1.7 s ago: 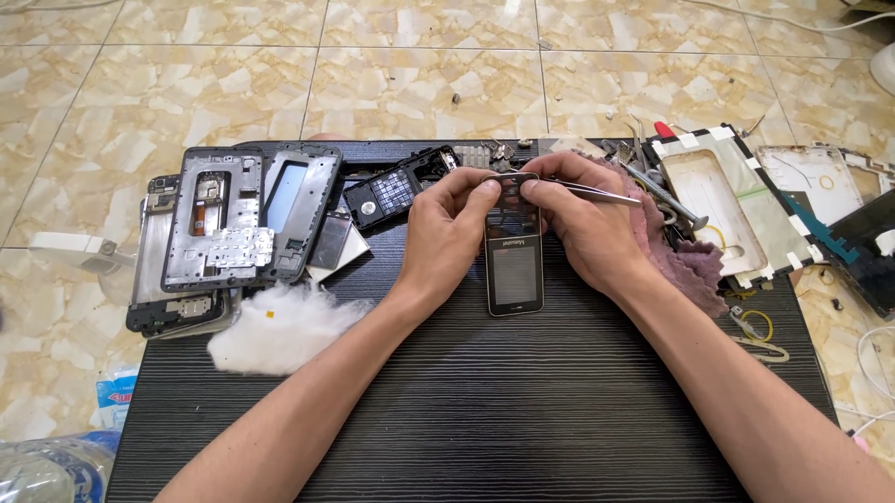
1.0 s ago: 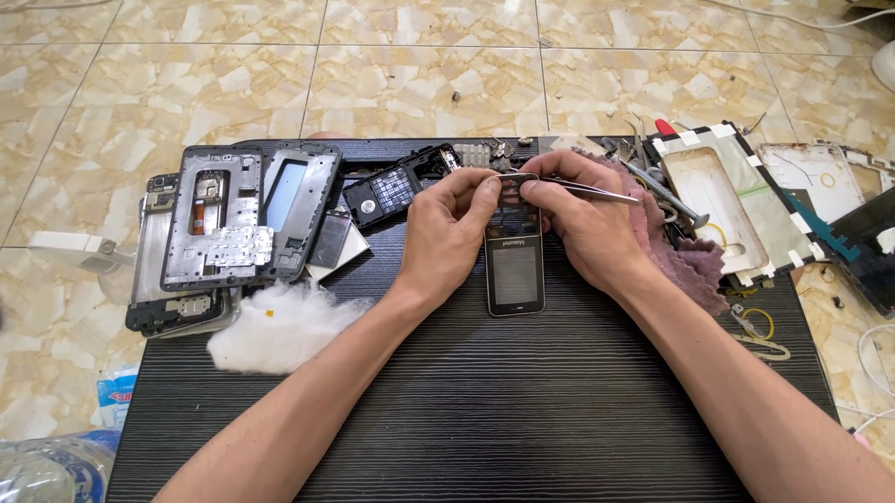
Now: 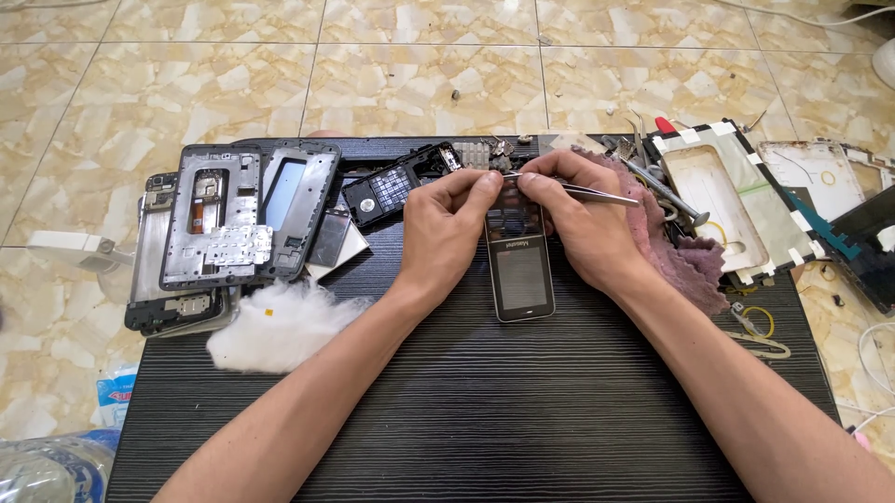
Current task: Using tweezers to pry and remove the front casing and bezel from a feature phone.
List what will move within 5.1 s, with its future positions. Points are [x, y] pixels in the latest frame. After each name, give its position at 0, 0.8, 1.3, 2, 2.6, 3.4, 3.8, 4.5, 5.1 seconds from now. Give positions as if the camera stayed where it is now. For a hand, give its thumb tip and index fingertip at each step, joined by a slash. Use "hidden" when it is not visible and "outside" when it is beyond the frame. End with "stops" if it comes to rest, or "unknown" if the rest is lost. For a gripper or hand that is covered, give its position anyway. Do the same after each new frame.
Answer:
black feature phone front casing: [516, 246] [526, 191] [518, 179] [515, 160] [521, 163] [513, 162] stops
metal tweezers: [576, 189] [615, 165] [611, 156] [587, 175] [582, 176] [575, 179] stops
left hand: [493, 176]/[508, 178] [483, 206]/[461, 136] [499, 193]/[482, 165] [513, 185]/[475, 171] [520, 191]/[524, 200] [512, 186]/[518, 198] stops
right hand: [522, 174]/[519, 178] [571, 139]/[569, 141] [566, 148]/[569, 124] [548, 148]/[538, 160] [541, 147]/[536, 165] [523, 167]/[524, 168] stops

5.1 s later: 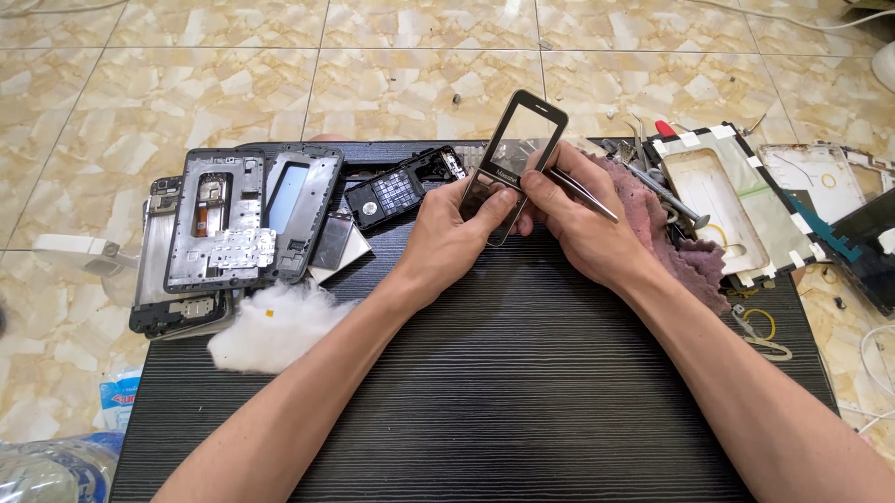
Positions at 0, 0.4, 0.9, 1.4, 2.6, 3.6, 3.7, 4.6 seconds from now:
black feature phone front casing: [512, 168] [514, 165] [511, 165] [512, 164] [514, 166] [478, 175] stops
left hand: [511, 190]/[518, 205] [518, 189]/[523, 203] [517, 188]/[524, 202] [515, 190]/[520, 203] [508, 176]/[525, 201] [492, 173]/[468, 170] [491, 178]/[466, 181] [502, 183]/[467, 166]
right hand: [523, 169]/[522, 173] [524, 165]/[523, 170] [525, 168]/[523, 173] [524, 166]/[521, 170] [537, 154]/[523, 150] [531, 173]/[522, 143] [531, 179]/[524, 144] [529, 180]/[531, 153]

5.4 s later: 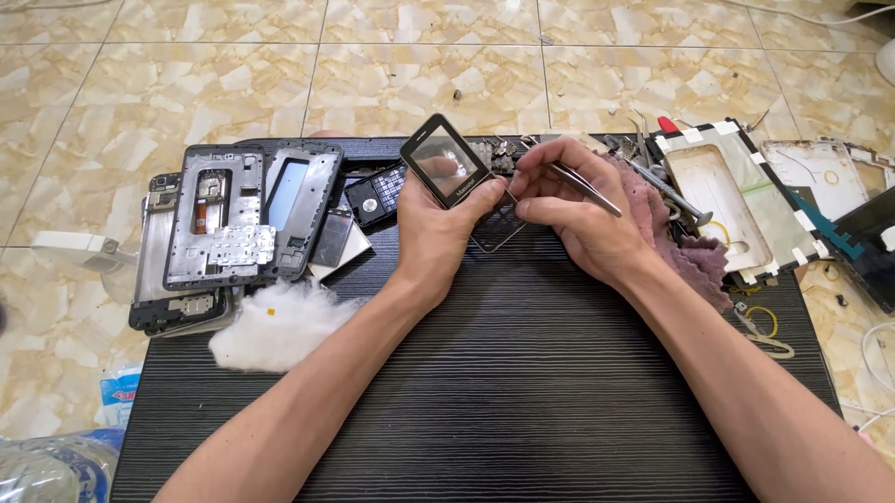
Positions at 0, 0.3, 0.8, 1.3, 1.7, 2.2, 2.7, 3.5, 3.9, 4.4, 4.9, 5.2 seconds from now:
black feature phone front casing: [467, 183] [456, 175] [459, 174] [463, 162] [475, 154] [476, 148] [498, 161] [540, 177] [521, 216] [515, 241] [515, 253] [518, 251]
metal tweezers: [572, 176] [571, 174] [573, 176] [574, 174] [593, 168] [589, 169] [582, 164] [630, 164] [597, 188] [564, 183] stops
left hand: [499, 187]/[452, 169] [487, 178]/[438, 165] [493, 188]/[439, 163] [505, 200]/[454, 155] [513, 205]/[465, 152] [508, 206]/[482, 165] [532, 223]/[507, 157] [475, 183]/[465, 150] [479, 169]/[458, 139] [507, 193]/[508, 171] [504, 185]/[511, 190] [504, 185]/[511, 189]
right hand: [516, 207]/[523, 162] [519, 199]/[527, 159] [517, 195]/[531, 166] [517, 204]/[535, 162] [529, 184]/[553, 151] [536, 175]/[549, 154] [547, 143]/[541, 138] [676, 113]/[578, 166] [546, 196]/[536, 201] [516, 178]/[519, 175] [518, 188]/[518, 183] [521, 189]/[519, 184]

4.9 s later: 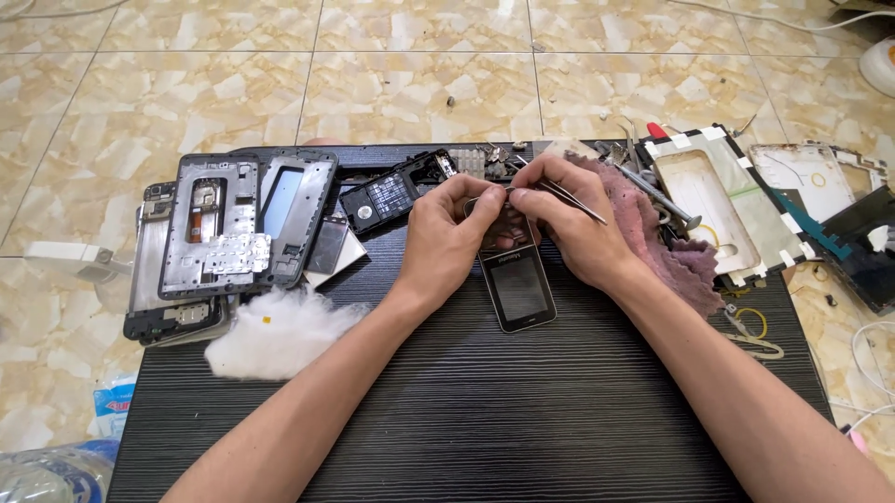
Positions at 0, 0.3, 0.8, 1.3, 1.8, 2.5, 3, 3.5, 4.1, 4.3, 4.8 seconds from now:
black feature phone front casing: [510, 256] [513, 254] [512, 262] [509, 245] [505, 252] [509, 249] [515, 206] [507, 219] [503, 216] stops
metal tweezers: [559, 190] [560, 190] [563, 192] [570, 184] [564, 192] [566, 190] [592, 174] [580, 180] stops
left hand: [499, 189]/[506, 194] [499, 189]/[506, 193] [505, 196]/[513, 198] [495, 183]/[501, 181] [485, 185]/[496, 186] [479, 179]/[499, 184] [516, 189]/[513, 172] [498, 187]/[502, 195] [470, 169]/[496, 194] [509, 190]/[501, 191] [499, 189]/[494, 191]
right hand: [513, 191]/[513, 187] [516, 193]/[513, 188] [522, 199]/[517, 194] [534, 176]/[525, 181] [514, 192]/[515, 191] [525, 180]/[519, 189] [557, 148]/[556, 161] [540, 163]/[541, 167] [536, 162]/[539, 167] [528, 166]/[534, 164] [516, 188]/[526, 166]

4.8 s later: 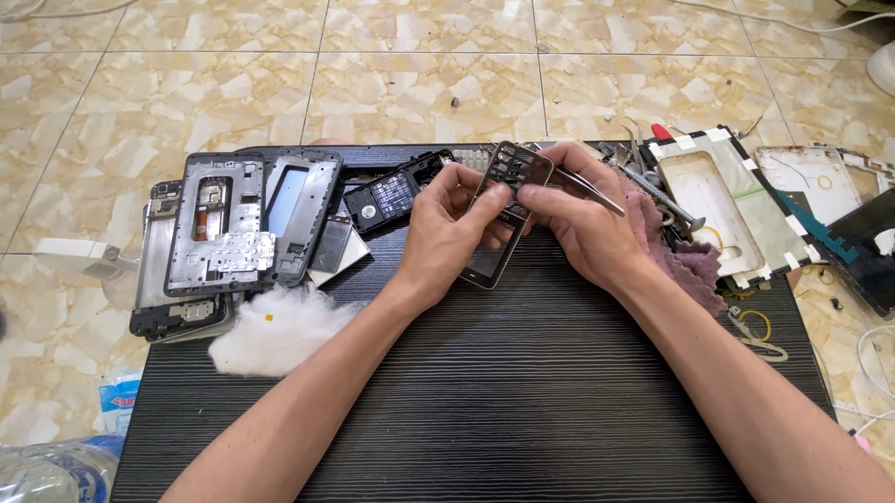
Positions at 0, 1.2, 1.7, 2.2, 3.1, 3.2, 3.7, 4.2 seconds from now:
black feature phone front casing: [503, 214] [504, 208] [504, 214] [506, 217] [520, 213] [520, 230] [499, 229] [492, 231]
left hand: [502, 188]/[497, 190] [510, 197]/[497, 193] [502, 189]/[492, 195] [500, 187]/[500, 194] [519, 205]/[513, 188] [517, 217]/[510, 185] [509, 201]/[496, 182] [519, 206]/[473, 197]
right hand: [519, 188]/[529, 165] [521, 189]/[526, 161] [521, 185]/[524, 166] [518, 179]/[525, 170] [560, 141]/[551, 132] [554, 151]/[550, 138] [524, 166]/[538, 155] [514, 183]/[532, 175]

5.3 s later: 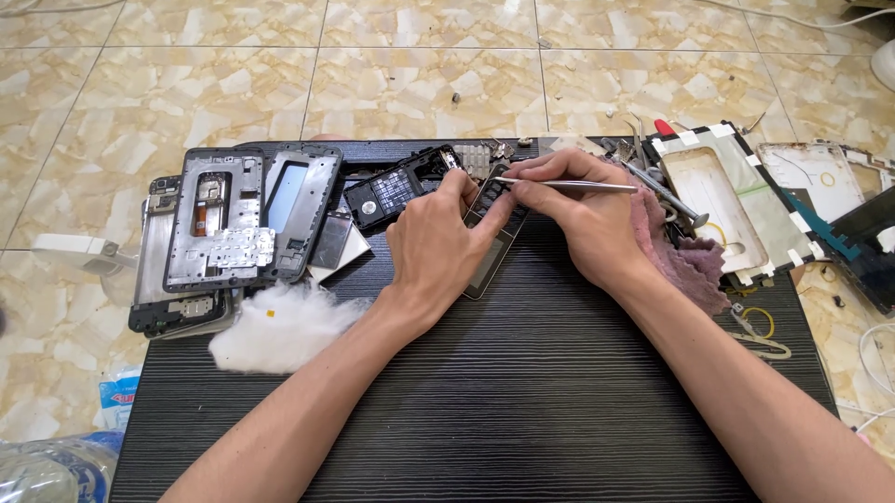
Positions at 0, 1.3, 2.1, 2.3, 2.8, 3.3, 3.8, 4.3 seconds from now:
left hand: [511, 199]/[472, 212] [509, 205]/[471, 209] [526, 214]/[493, 190] [508, 204]/[497, 170] [492, 179]/[487, 164] [501, 185]/[500, 165] [506, 193]/[501, 169] [509, 195]/[504, 170]
right hand: [512, 191]/[525, 183] [499, 205]/[514, 198] [516, 183]/[531, 175] [513, 182]/[529, 173] [522, 171]/[538, 169] [520, 178]/[535, 171] [512, 187]/[526, 178] [509, 185]/[522, 178]

